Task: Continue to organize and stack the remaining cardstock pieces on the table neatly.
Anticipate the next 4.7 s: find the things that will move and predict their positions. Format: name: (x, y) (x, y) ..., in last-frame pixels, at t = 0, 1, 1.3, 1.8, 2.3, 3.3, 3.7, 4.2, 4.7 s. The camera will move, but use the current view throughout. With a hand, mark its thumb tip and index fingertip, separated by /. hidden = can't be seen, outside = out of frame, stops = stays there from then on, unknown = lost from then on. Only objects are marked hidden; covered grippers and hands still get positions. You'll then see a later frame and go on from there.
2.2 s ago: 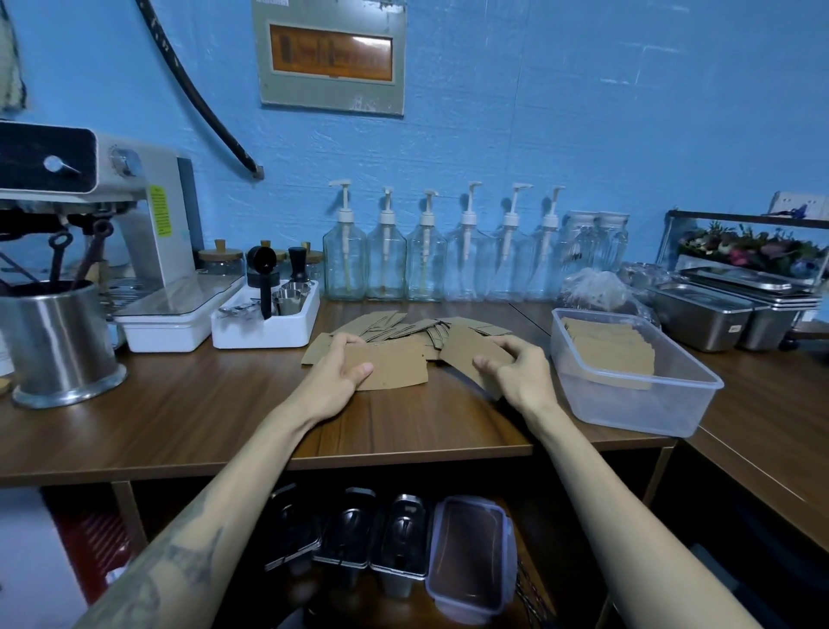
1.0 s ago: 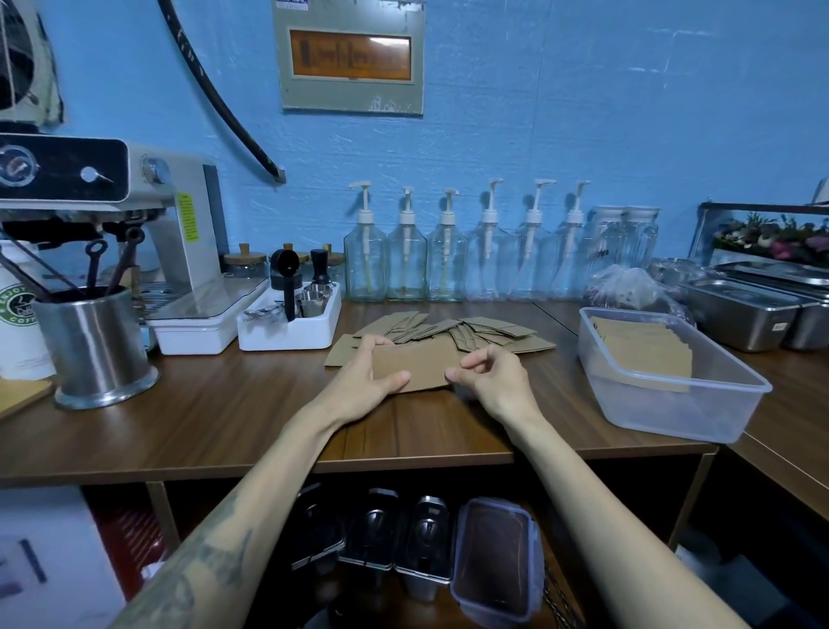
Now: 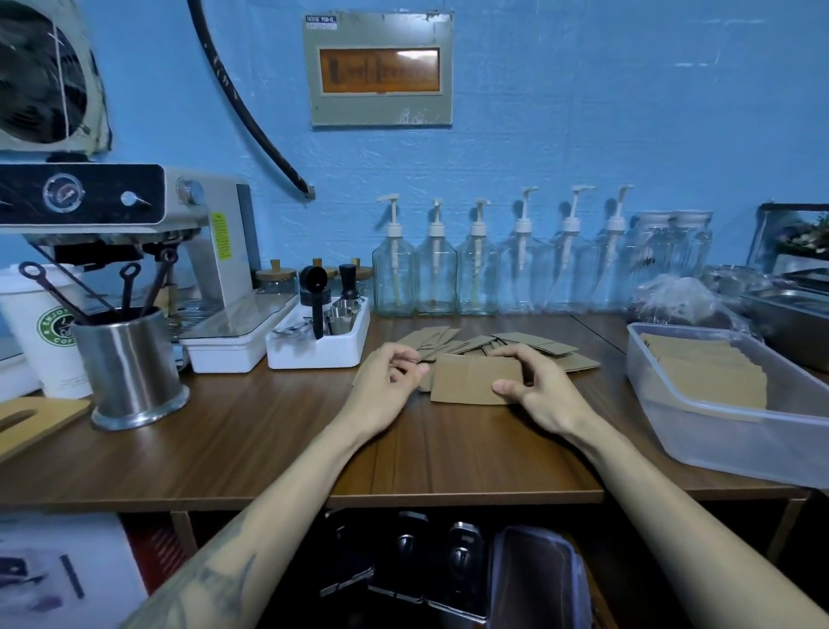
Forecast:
brown cardstock sleeve: (417, 340) (414, 334) (401, 320) (399, 359) (419, 368) hidden hidden hidden hidden
left hand: (424, 368)/(417, 358) (417, 349)/(400, 320) (384, 348)/(384, 308) (378, 357)/(350, 326) (420, 349)/(423, 323) (459, 395)/(454, 362) (419, 373)/(409, 354) (405, 378)/(362, 356) (396, 379)/(356, 361)

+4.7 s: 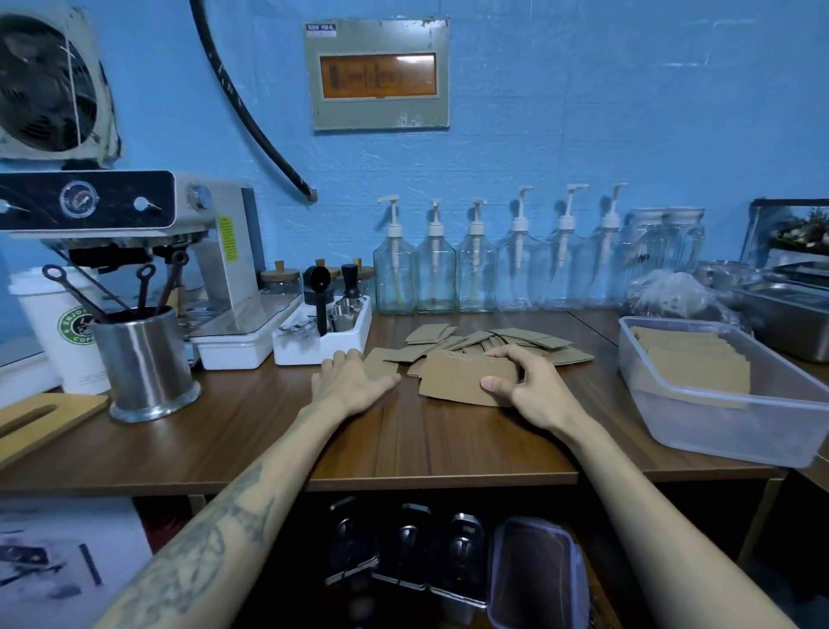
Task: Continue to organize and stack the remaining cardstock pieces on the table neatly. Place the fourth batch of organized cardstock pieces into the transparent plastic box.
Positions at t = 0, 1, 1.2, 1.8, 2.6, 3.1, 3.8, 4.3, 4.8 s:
stack of brown cardstock sleeves: (468, 377) (468, 378) (470, 377) (480, 378) (467, 381) (466, 381) (513, 337) (702, 333) (700, 375)
brown cardstock sleeve: (377, 364) (359, 374) (378, 371) (423, 379) hidden hidden hidden hidden hidden
left hand: (398, 372)/(359, 357) (346, 401)/(341, 359) (349, 381)/(343, 352) (416, 381)/(423, 355) (453, 384)/(452, 355) (457, 383)/(445, 331) (473, 391)/(453, 346) (604, 346)/(612, 348) (644, 342)/(645, 342)
right hand: (481, 380)/(482, 355) (484, 381)/(485, 356) (485, 380)/(486, 355) (493, 386)/(481, 359) (479, 381)/(470, 355) (466, 373)/(463, 354) (531, 324)/(526, 320) (719, 324)/(716, 319) (702, 379)/(704, 373)

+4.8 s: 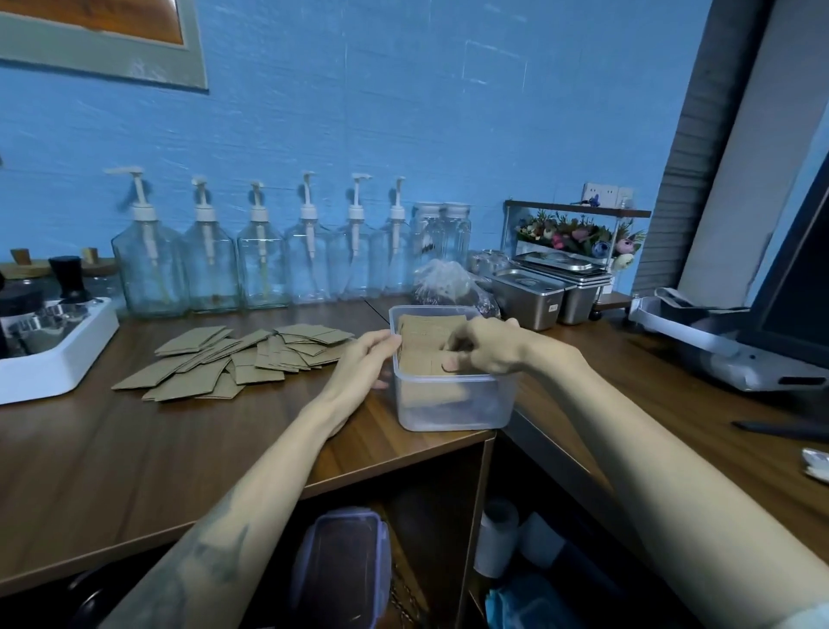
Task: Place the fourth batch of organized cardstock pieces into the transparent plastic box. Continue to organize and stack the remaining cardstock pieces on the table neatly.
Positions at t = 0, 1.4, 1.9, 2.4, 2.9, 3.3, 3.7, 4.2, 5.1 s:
brown cardstock sleeve bundle: hidden hidden hidden (291, 332) (299, 328) (239, 354) (238, 362) (261, 346) (265, 341)
left hand: (395, 333)/(400, 332) (376, 343)/(376, 331) (236, 338)/(230, 315) (223, 359)/(218, 343) (215, 359)/(211, 348) (211, 354)/(202, 326) (212, 356)/(216, 339) (178, 349)/(160, 342) (168, 373)/(158, 344)
right hand: (442, 362)/(447, 355) (433, 344)/(438, 322) (295, 319)/(302, 297) (290, 329)/(303, 322) (306, 335)/(318, 324) (261, 374)/(247, 327) (248, 352)/(241, 340) (274, 331)/(265, 327) (280, 327)/(270, 325)

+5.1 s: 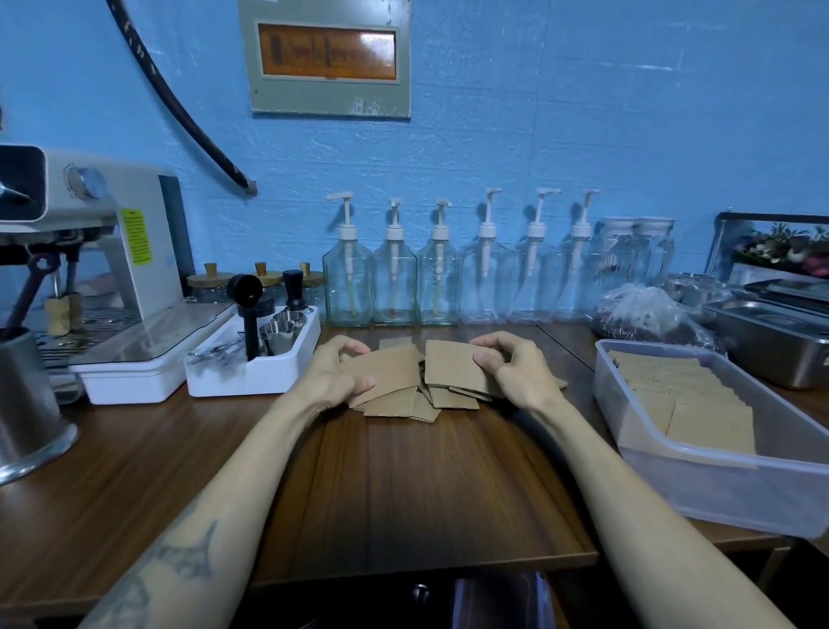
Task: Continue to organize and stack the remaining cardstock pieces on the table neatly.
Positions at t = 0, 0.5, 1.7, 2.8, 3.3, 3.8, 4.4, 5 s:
brown cardstock sleeve bundle: (462, 366) (454, 340) (439, 382) (426, 369) (447, 368) (453, 358) (443, 368) (423, 387)
brown cardstock sleeve: (382, 372) (386, 370) (368, 332) (416, 367) hidden hidden hidden hidden
brown cardstock sleeve: hidden hidden hidden hidden (373, 392) (390, 387) (374, 353) (415, 386)
left hand: (371, 385)/(365, 356) (372, 366)/(371, 361) (362, 314)/(333, 290) (411, 376)/(395, 341) (386, 394)/(356, 377) (386, 414)/(380, 371) (365, 334)/(344, 320) (415, 396)/(400, 338)
right hand: (477, 351)/(470, 349) (468, 352)/(485, 317) (462, 381)/(459, 358) (457, 364)/(446, 351) (477, 362)/(467, 351) (485, 358)/(475, 346) (477, 367)/(464, 350) (467, 389)/(440, 363)

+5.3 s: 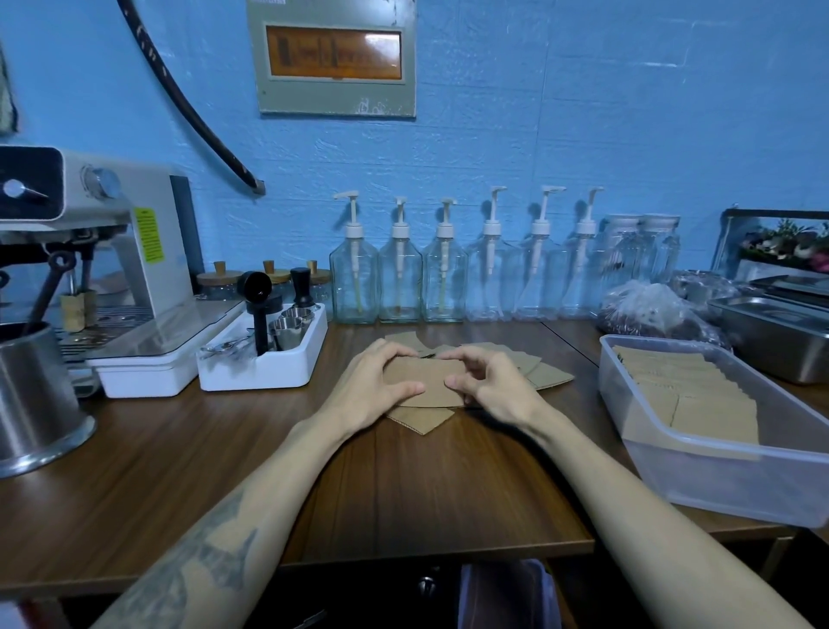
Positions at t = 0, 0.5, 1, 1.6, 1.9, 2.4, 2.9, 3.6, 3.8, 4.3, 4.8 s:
brown cardstock sleeve bundle: (426, 383) (444, 366) (454, 365) (452, 384) (456, 384) (439, 388) (420, 394) (412, 394) (414, 395) (449, 374) (453, 375)
brown cardstock sleeve: (420, 418) (413, 416) (411, 416) (388, 415) (387, 411) (382, 372) (407, 405) hidden hidden hidden hidden
left hand: (425, 383)/(418, 351) (414, 400)/(397, 379) (422, 414)/(402, 380) (403, 422)/(388, 383) (396, 404)/(388, 373) (375, 363)/(344, 322) (402, 398)/(397, 363) (407, 396)/(402, 367) (409, 403)/(402, 368) (384, 343)/(381, 342) (430, 338)/(387, 320)
right hand: (445, 377)/(435, 359) (473, 364)/(464, 346) (481, 368)/(474, 350) (462, 379)/(450, 361) (465, 385)/(451, 358) (461, 387)/(448, 361) (463, 394)/(439, 368) (431, 384)/(422, 359) (433, 395)/(418, 362) (477, 375)/(462, 349) (484, 377)/(469, 350)

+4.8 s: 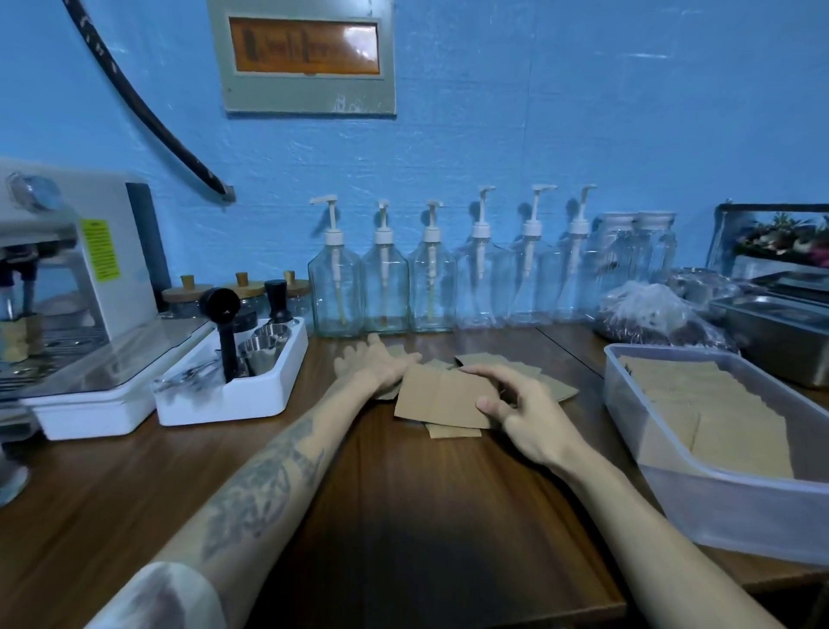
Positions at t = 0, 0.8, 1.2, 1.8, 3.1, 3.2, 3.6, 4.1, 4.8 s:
brown cardstock sleeve bundle: (446, 397) (442, 399) (439, 405) (411, 423) (396, 434) (402, 421) (462, 402) (461, 405) (452, 407)
brown cardstock sleeve: (391, 353) (363, 360) (321, 409) (347, 418) hidden hidden hidden hidden hidden
brown cardstock sleeve: hidden hidden (384, 372) (384, 372) (384, 372) (384, 372) (384, 372) (387, 361) (347, 344)
left hand: (420, 353)/(371, 334) (352, 379)/(346, 345) (291, 400)/(287, 372) (355, 407)/(358, 377) (391, 434)/(379, 396) (388, 429)/(373, 385) (369, 366)/(355, 356) (409, 363)/(360, 349) (343, 375)/(328, 324)
right hand: (480, 397)/(463, 368) (477, 401)/(461, 371) (471, 407)/(455, 374) (440, 420)/(422, 386) (418, 431)/(407, 399) (434, 425)/(423, 395) (493, 408)/(483, 380) (488, 409)/(483, 379) (480, 412)/(473, 381)

